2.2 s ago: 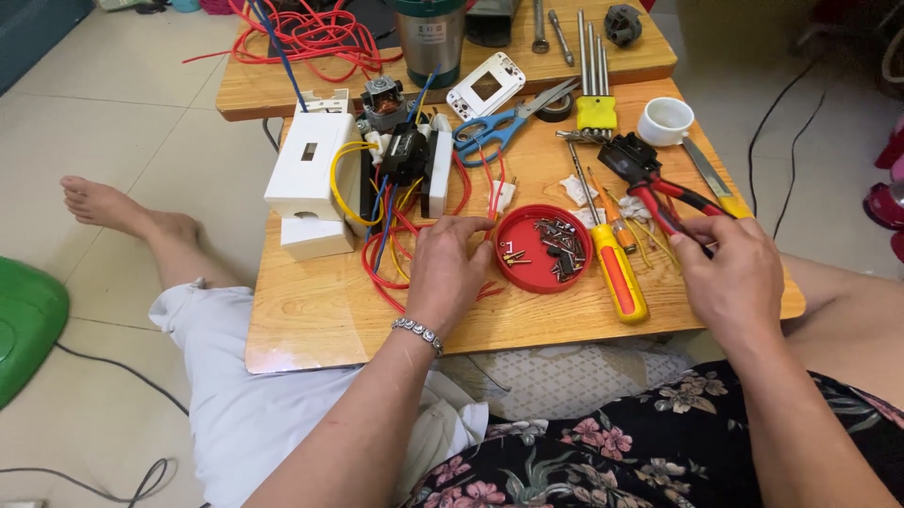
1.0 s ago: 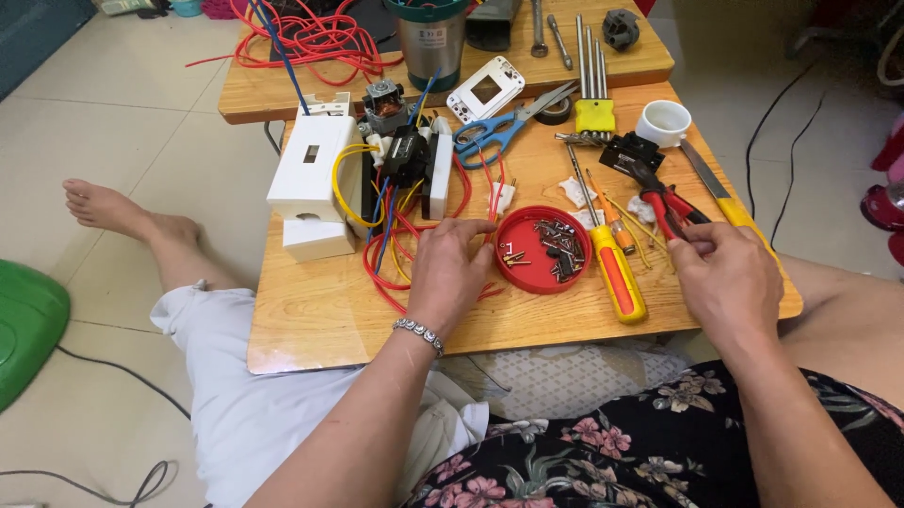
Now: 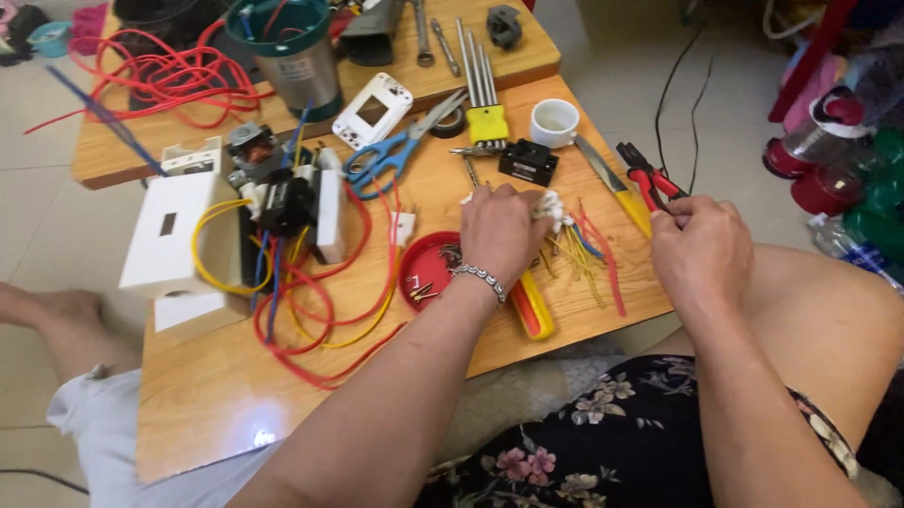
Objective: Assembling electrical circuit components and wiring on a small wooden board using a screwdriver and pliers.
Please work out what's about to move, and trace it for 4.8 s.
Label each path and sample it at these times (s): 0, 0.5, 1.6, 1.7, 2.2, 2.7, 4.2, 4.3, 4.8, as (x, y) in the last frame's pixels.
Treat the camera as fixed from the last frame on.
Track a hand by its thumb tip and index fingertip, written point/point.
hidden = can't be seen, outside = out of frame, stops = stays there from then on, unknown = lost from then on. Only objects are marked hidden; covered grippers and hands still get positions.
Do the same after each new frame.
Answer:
red and black pliers: (648, 179) (662, 176) (676, 169) (666, 171) (637, 182) (633, 189) (622, 208) stops
crumpled white tissue: (551, 210) (611, 178) (621, 194) (617, 204) (623, 198) stops
yellow-handled knife: (616, 186) (637, 185) (591, 178) (586, 178) (599, 195) stops
bunch of short colored wires: (586, 254) (586, 254) (586, 254) (586, 254) (586, 254) (586, 254) (560, 255) (560, 256) (560, 244)
left hand: (548, 220)/(539, 203) (599, 189)/(596, 178) (615, 196)/(609, 188) (612, 204)/(606, 196) (607, 206)/(608, 192) (613, 212)/(621, 209) (402, 290)/(406, 274) stops
right hand: (665, 215)/(673, 220) (660, 223)/(672, 221) (667, 218)/(684, 213) (659, 221)/(675, 217) (614, 229)/(631, 224) (671, 223)/(679, 209) (581, 263)/(598, 270) (586, 263)/(597, 266) (571, 249)/(589, 254)

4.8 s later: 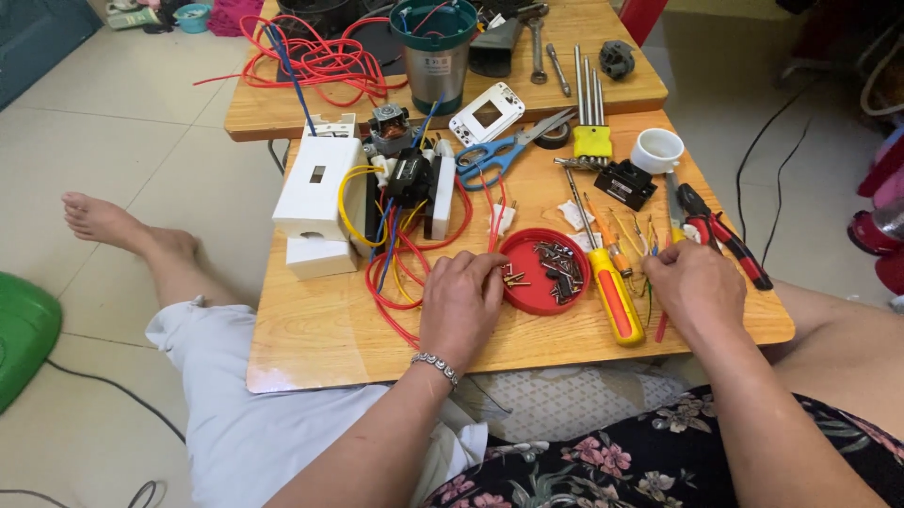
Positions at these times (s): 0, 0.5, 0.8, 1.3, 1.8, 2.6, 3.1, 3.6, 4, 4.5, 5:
bunch of short colored wires: (646, 254) (648, 253) (652, 261) (654, 268) (652, 274) (650, 275) (648, 276) (647, 269) (646, 273) (649, 277) (650, 279)
right hand: (649, 264)/(664, 272) (647, 267)/(662, 279) (659, 285)/(670, 290) (662, 280)/(666, 275) (663, 276)/(668, 277) (658, 284)/(664, 289) (653, 287)/(660, 300) (652, 295)/(663, 298) (659, 257)/(665, 256) (649, 270)/(652, 265) (659, 269)/(666, 265)

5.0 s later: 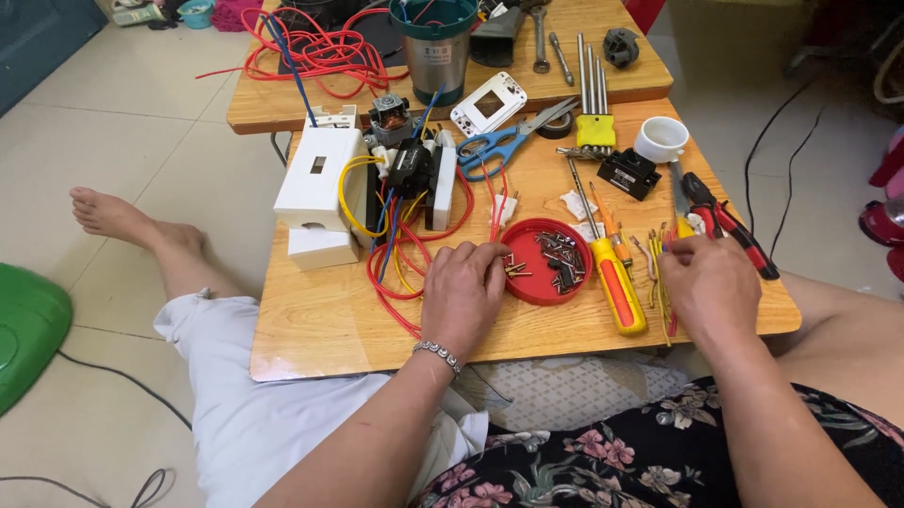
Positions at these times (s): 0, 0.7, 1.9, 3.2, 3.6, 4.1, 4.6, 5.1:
yellow and red screwdriver: (603, 253) (603, 253) (601, 247) (595, 243) (609, 241) (624, 266) (590, 329) (592, 321)
white two-pin plug: (503, 209) (503, 209) (503, 209) (500, 196) (516, 188) (505, 212) (495, 209) (498, 208)
bunch of short colored wires: (658, 268) (658, 248) (697, 254) stops
left hand: (498, 263)/(503, 253) (499, 262)/(504, 253) (492, 259)/(508, 248) (504, 207)/(482, 196) (521, 201)/(503, 174) (506, 225)/(485, 201) (491, 224)/(482, 206) (496, 224)/(490, 205)
right hand: (667, 257)/(675, 254) (640, 247)/(663, 231) (603, 267)/(611, 250) (593, 283)/(607, 242) (612, 279)/(624, 241) (637, 311)/(646, 269) (624, 383)/(607, 341) (635, 364)/(607, 330)

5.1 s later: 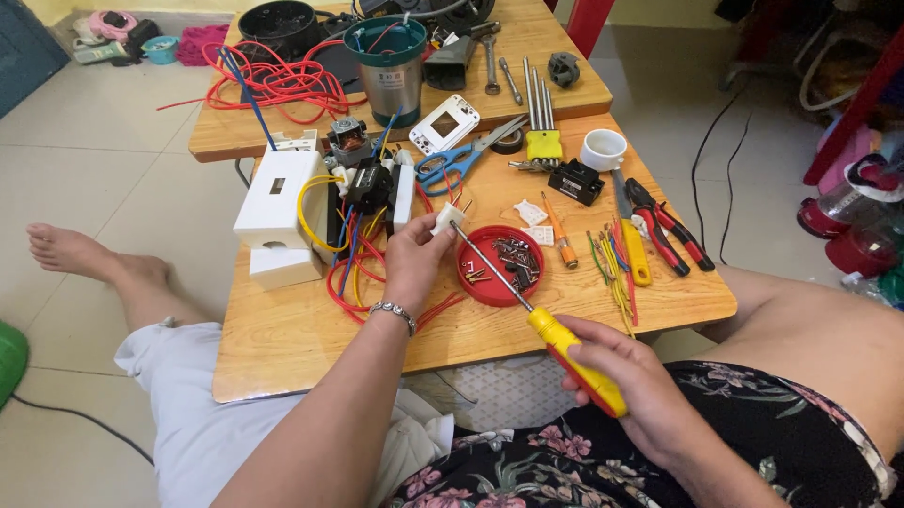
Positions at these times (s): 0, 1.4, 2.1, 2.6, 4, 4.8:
yellow and red screwdriver: (540, 319) (538, 298) (545, 314) (544, 310) (550, 301) (564, 292)
right hand: (576, 353)/(553, 326) (586, 309)/(546, 319) (566, 330)/(551, 346) (563, 334)/(550, 342) (565, 337)/(569, 309) (584, 337)/(595, 297)

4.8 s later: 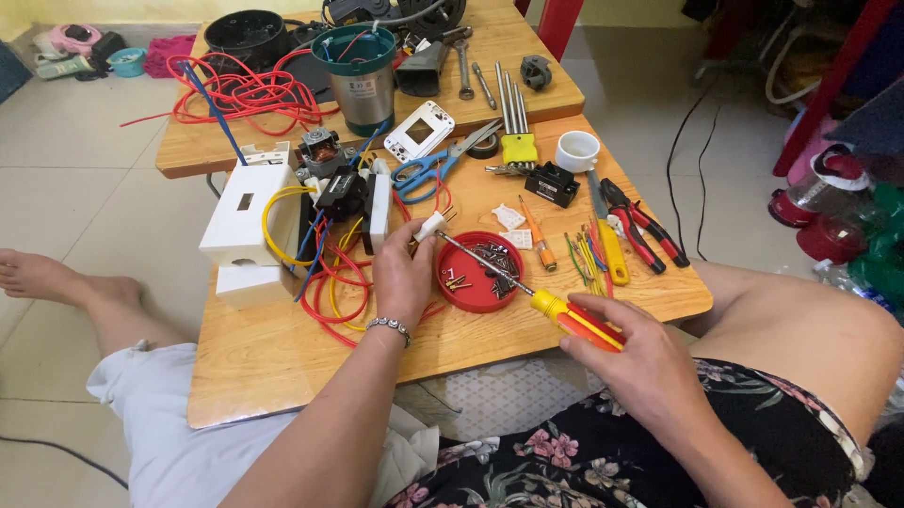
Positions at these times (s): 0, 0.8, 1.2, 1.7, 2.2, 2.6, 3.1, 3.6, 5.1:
yellow and red screwdriver: (542, 301) (565, 328) (567, 327) (560, 323) (574, 310) (571, 294) (578, 277) (609, 286) (600, 294)
white two-pin plug: (429, 226) (441, 240) (444, 246) (442, 246) (445, 245) (443, 239) (447, 230) (466, 245) (456, 247)
left hand: (431, 239)/(423, 224) (440, 256)/(437, 244) (441, 262)/(435, 249) (442, 261)/(436, 251) (444, 261)/(435, 248) (442, 255)/(434, 242) (448, 243)/(442, 235) (464, 255)/(460, 257) (456, 261)/(450, 267)
right hand: (565, 346)/(574, 304) (603, 382)/(600, 338) (616, 376)/(613, 337) (605, 375)/(602, 332) (615, 360)/(611, 312) (614, 342)/(608, 289) (617, 320)/(611, 273) (664, 317)/(657, 288) (652, 318)/(645, 296)

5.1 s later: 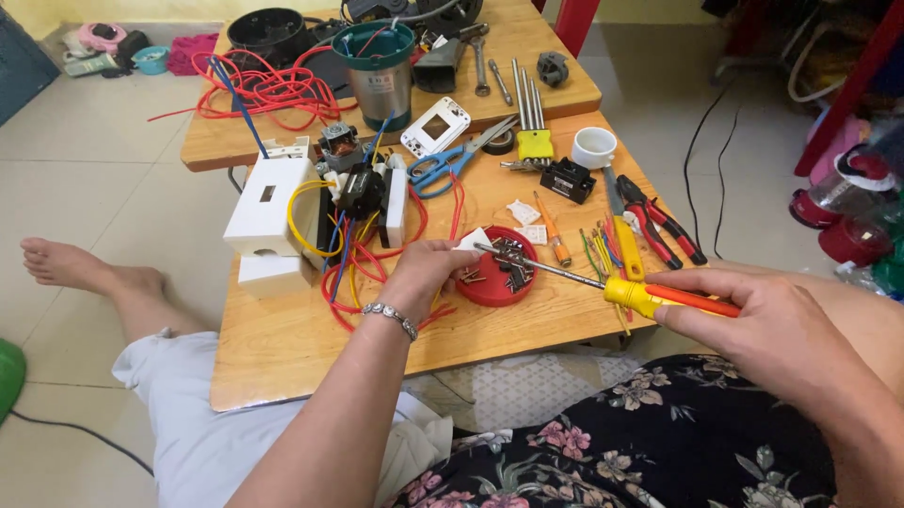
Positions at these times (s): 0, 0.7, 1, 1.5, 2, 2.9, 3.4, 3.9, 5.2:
yellow and red screwdriver: (617, 291) (599, 313) (604, 302) (601, 309) (596, 303) (601, 303) (605, 302) (603, 296) (596, 305)
left hand: (472, 256)/(467, 263) (465, 252)/(458, 241) (468, 242)/(460, 241) (468, 257)/(468, 241) (465, 258)/(465, 237) (458, 242)/(458, 240) (468, 257)/(465, 245) (450, 236)/(458, 232) (459, 249)/(455, 236)
right hand: (670, 316)/(663, 294) (638, 334)/(629, 319) (646, 327)/(631, 304) (640, 337)/(629, 314) (634, 330)/(623, 307) (642, 330)/(629, 307) (645, 330)/(633, 308) (648, 323)/(629, 302) (639, 328)/(622, 309)

